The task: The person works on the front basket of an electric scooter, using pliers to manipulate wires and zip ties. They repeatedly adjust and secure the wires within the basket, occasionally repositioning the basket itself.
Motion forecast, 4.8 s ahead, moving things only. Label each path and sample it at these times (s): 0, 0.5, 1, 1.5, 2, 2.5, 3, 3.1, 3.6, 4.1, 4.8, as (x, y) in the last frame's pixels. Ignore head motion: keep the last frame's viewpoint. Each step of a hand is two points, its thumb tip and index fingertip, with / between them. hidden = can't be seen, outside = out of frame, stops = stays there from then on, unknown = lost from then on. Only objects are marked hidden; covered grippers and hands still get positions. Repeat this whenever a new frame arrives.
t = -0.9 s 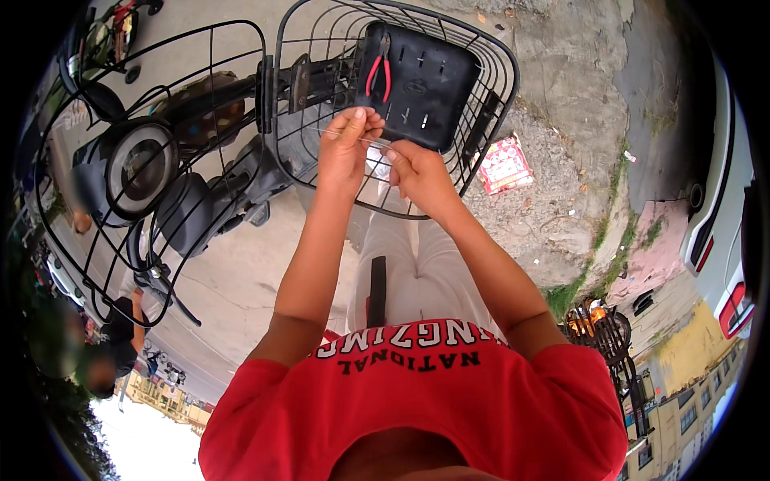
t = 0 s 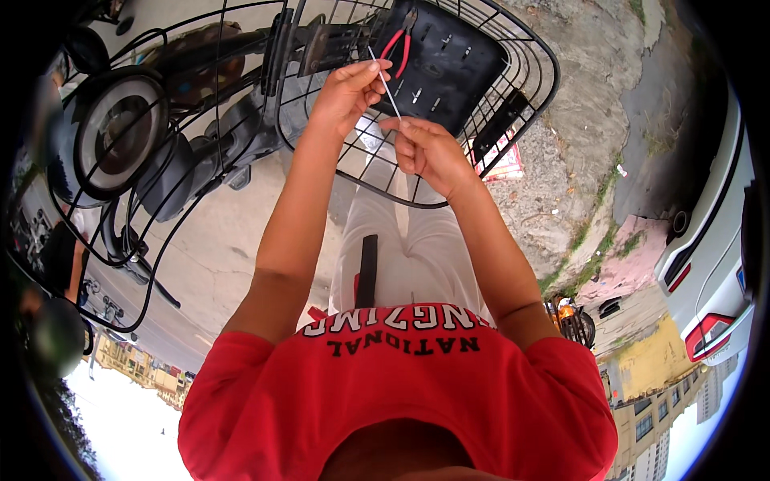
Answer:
white zip tie: (386, 87) (386, 85) (404, 15) (399, 8) (396, 7) (396, 4) outside outside outside outside outside
left hand: (375, 63)/(387, 64) (382, 54)/(389, 56) (376, 39)/(383, 39) (369, 41)/(378, 42) (366, 42)/(376, 43) (368, 39)/(378, 40) (371, 35)/(382, 37) (371, 35)/(382, 37) (373, 32)/(384, 34) (374, 27)/(385, 30) unknown
right hand: (406, 120)/(385, 125) (405, 87)/(384, 98) (404, 19)/(399, 23) (397, 12)/(397, 12) (393, 10)/(392, 10) (399, 6)/(397, 8) outside/(390, 1) outside/(392, 2) outside outside outside

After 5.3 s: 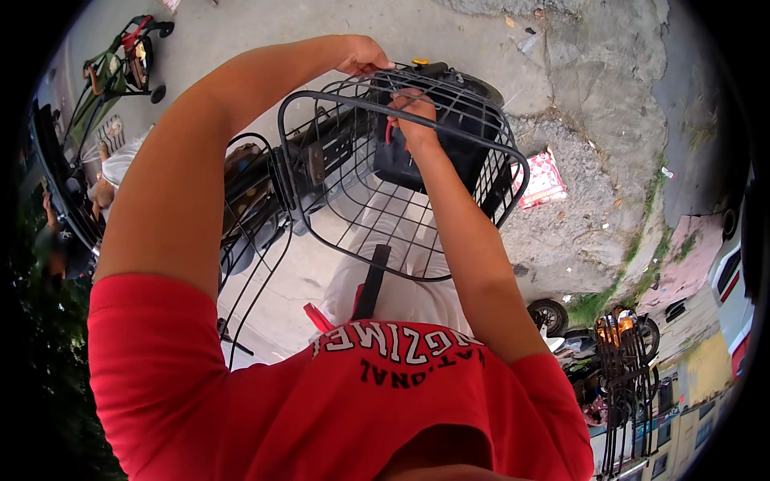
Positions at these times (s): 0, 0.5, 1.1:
white zip tie: (379, 84) (376, 53) (364, 50)
left hand: (394, 66)/(389, 70) (378, 41)/(368, 48) (365, 35)/(363, 39)
right hand: (398, 99)/(393, 95) (384, 73)/(382, 69) (368, 65)/(370, 62)

